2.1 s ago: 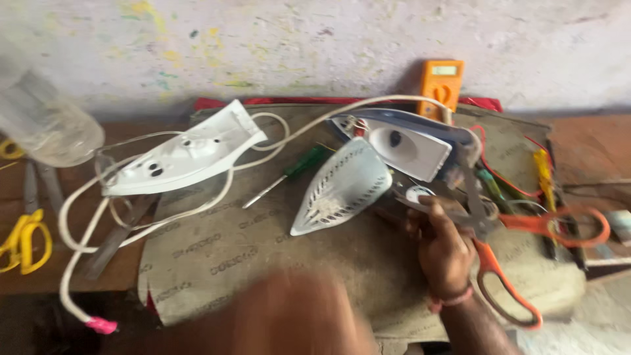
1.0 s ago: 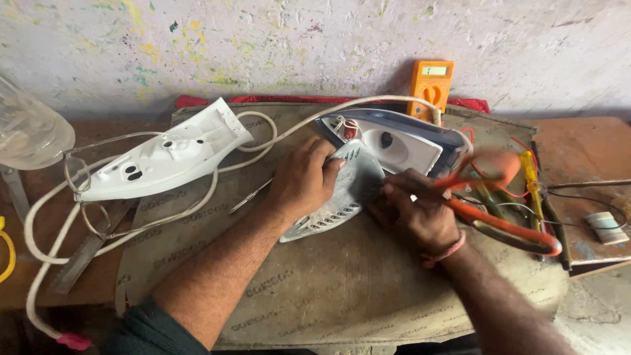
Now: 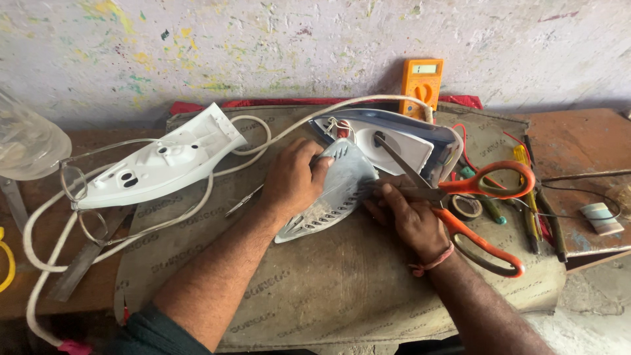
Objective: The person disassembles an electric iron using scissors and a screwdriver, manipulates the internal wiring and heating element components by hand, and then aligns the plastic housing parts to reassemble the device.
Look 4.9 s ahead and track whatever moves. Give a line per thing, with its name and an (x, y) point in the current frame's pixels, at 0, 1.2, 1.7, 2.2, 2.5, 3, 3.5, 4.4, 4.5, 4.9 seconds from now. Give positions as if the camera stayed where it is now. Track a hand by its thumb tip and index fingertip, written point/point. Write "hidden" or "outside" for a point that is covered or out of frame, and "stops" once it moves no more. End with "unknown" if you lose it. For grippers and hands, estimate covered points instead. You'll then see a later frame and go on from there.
orange-handled scissors: (434, 194) (428, 212) (424, 194) (430, 189) (404, 225) (430, 211) (412, 222) (433, 217) (430, 212) (416, 211)
right hand: (387, 189)/(378, 191) (382, 210)/(369, 196) (382, 199)/(380, 186) (378, 191)/(369, 198) (384, 222)/(369, 203) (384, 204)/(368, 198) (366, 210)/(365, 198) (384, 205)/(371, 203) (384, 201)/(372, 198) (371, 204)/(361, 201)

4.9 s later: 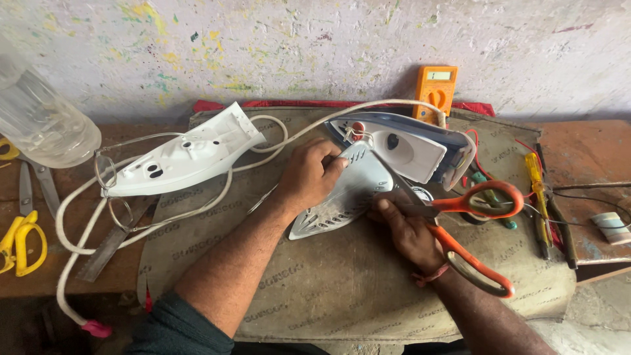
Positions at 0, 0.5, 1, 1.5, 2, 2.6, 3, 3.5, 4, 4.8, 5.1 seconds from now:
orange-handled scissors: (429, 211) (429, 217) (409, 229) (422, 231) (432, 220) (408, 228) (421, 200) (421, 239) (384, 291) (582, 154) (547, 180)
right hand: (384, 203)/(374, 200) (377, 220)/(369, 208) (375, 213)/(373, 207) (374, 210)/(370, 210) (384, 210)/(371, 212) (380, 231)/(365, 215) (377, 204)/(371, 213) (390, 212)/(389, 201) (348, 268)/(341, 255) (554, 174)/(555, 188) (536, 188)/(567, 180)

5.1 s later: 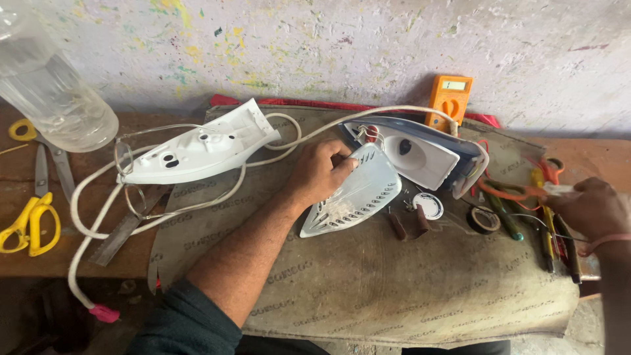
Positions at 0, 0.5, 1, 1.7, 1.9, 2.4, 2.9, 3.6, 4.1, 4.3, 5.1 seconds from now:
brown sandpaper piece: (408, 225) hidden hidden hidden hidden hidden hidden hidden hidden hidden (401, 177)
left hand: (356, 162)/(350, 162) (355, 169)/(349, 162) (349, 162)/(342, 164) (351, 162)/(346, 160) (349, 162)/(343, 161) (348, 162)/(343, 163) (346, 159)/(343, 162) (347, 154)/(344, 161) (347, 147)/(339, 165) (351, 148)/(339, 165) (357, 165)/(343, 164)
right hand: (540, 200)/(571, 194) (398, 227)/(403, 219) (370, 190)/(367, 176) (354, 222)/(347, 204) (367, 199)/(361, 184) (365, 208)/(357, 201) (359, 215)/(349, 199) (361, 197)/(355, 189) (361, 202)/(354, 195) (349, 223)/(342, 213) (371, 205)/(370, 198)

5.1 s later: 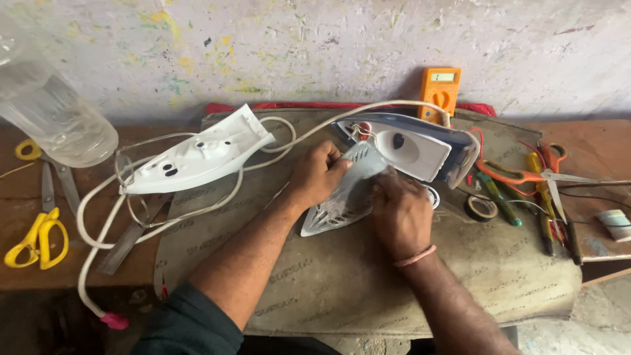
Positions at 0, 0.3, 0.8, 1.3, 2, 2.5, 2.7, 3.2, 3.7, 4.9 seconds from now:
brown sandpaper piece: (388, 174) (372, 189) (346, 214) (396, 179) (393, 172) (328, 209) (338, 200) (361, 179) (381, 161) hidden
right hand: (361, 203)/(360, 196) (365, 209)/(364, 200) (352, 226)/(351, 215) (376, 206)/(373, 199) (374, 197)/(372, 194) (338, 236)/(329, 221) (366, 197)/(360, 193) (334, 241)/(328, 222) (366, 196)/(362, 189) (339, 224)/(332, 211)

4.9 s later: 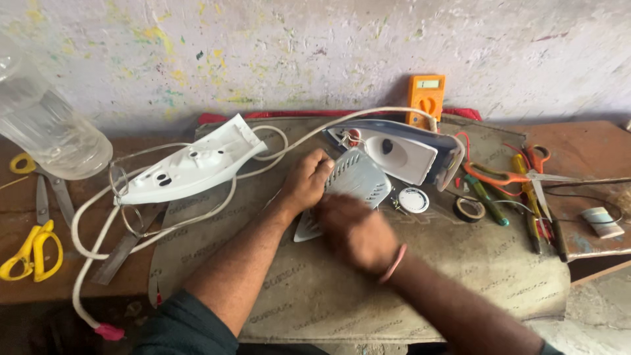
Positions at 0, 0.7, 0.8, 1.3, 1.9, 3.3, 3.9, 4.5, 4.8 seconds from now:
grey iron soleplate: (351, 186) (342, 192) (337, 190) (348, 180) (355, 182) (354, 191) (351, 171) (361, 181) (363, 181)
left hand: (332, 162)/(329, 166) (326, 177)/(335, 168) (323, 179)/(333, 169) (318, 180)/(330, 170) (318, 181)/(330, 171) (335, 202)/(337, 199) (353, 212)/(355, 203) (352, 184)/(355, 175) (357, 190)/(359, 177)
right hand: (334, 222)/(327, 210) (362, 183)/(359, 174) (357, 198)/(350, 188) (349, 226)/(335, 219) (347, 227)/(335, 211) (378, 167)/(387, 158) (369, 166)/(378, 152) (369, 165)/(374, 156) (372, 162)/(373, 154)

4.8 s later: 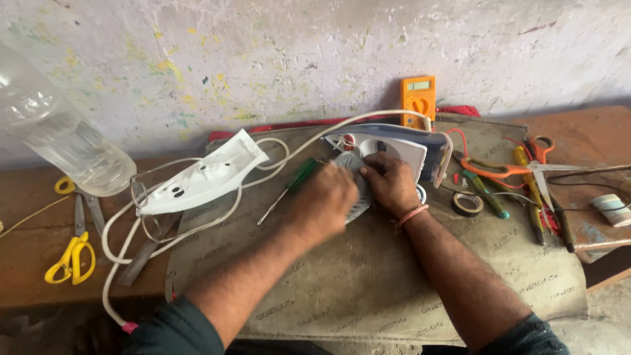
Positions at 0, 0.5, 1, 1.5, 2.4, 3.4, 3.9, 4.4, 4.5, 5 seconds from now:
grey iron soleplate: (358, 187) (362, 191) (347, 180) (340, 186) (342, 189) (349, 182) (350, 184) (346, 184) (357, 177) (343, 182)
left hand: (348, 196)/(349, 183) (348, 195)/(357, 179) (343, 211)/(347, 203) (314, 229)/(318, 224) (305, 235)/(315, 224) (334, 212)/(343, 202) (334, 217)/(343, 206) (336, 221)/(344, 211) (348, 202)/(354, 191) (353, 217)/(360, 213)

